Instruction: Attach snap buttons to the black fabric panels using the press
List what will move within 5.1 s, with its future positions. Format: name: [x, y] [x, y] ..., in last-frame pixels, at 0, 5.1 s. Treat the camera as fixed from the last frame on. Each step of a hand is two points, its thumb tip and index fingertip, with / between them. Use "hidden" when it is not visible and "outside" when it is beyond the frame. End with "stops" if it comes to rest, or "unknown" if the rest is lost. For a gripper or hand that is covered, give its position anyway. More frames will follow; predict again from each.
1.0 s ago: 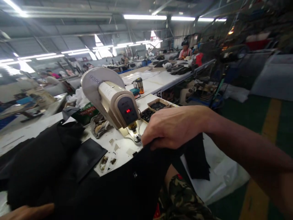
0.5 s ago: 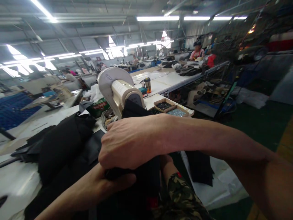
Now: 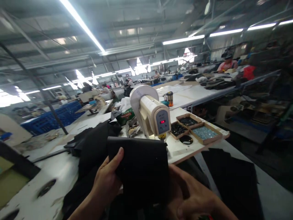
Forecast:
right hand: [184, 218]/[160, 169] [145, 156]/[144, 153]

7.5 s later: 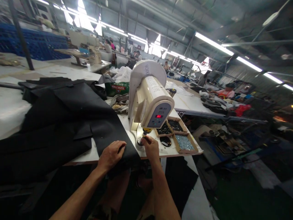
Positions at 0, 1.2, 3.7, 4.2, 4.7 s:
black fabric panel: [108, 125] [101, 125] hidden hidden [156, 208]
small black snap button: [142, 140] [144, 134] hidden hidden hidden
right hand: [143, 139]/[141, 138] [145, 139]/[149, 134] [133, 193]/[129, 183] unknown

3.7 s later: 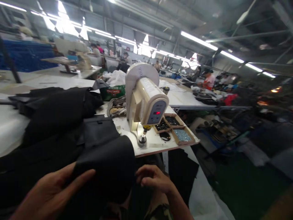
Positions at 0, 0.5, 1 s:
black fabric panel: hidden [173, 215] [170, 175]
right hand: [143, 182]/[137, 176] outside/[141, 167] [175, 190]/[167, 171]

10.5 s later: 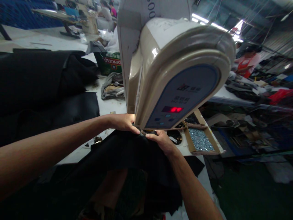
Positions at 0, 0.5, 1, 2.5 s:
black fabric panel: [132, 156] [131, 156] [132, 156] outside
left hand: [141, 136]/[149, 129] [141, 136]/[147, 132] [140, 136]/[145, 130] [97, 213]/[117, 185]
right hand: [146, 136]/[143, 135] [146, 136]/[144, 136] [146, 136]/[144, 136] outside/[98, 209]

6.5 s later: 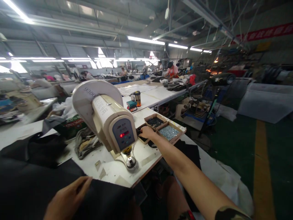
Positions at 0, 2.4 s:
right hand: [140, 134]/[141, 132] [132, 158]/[133, 157]

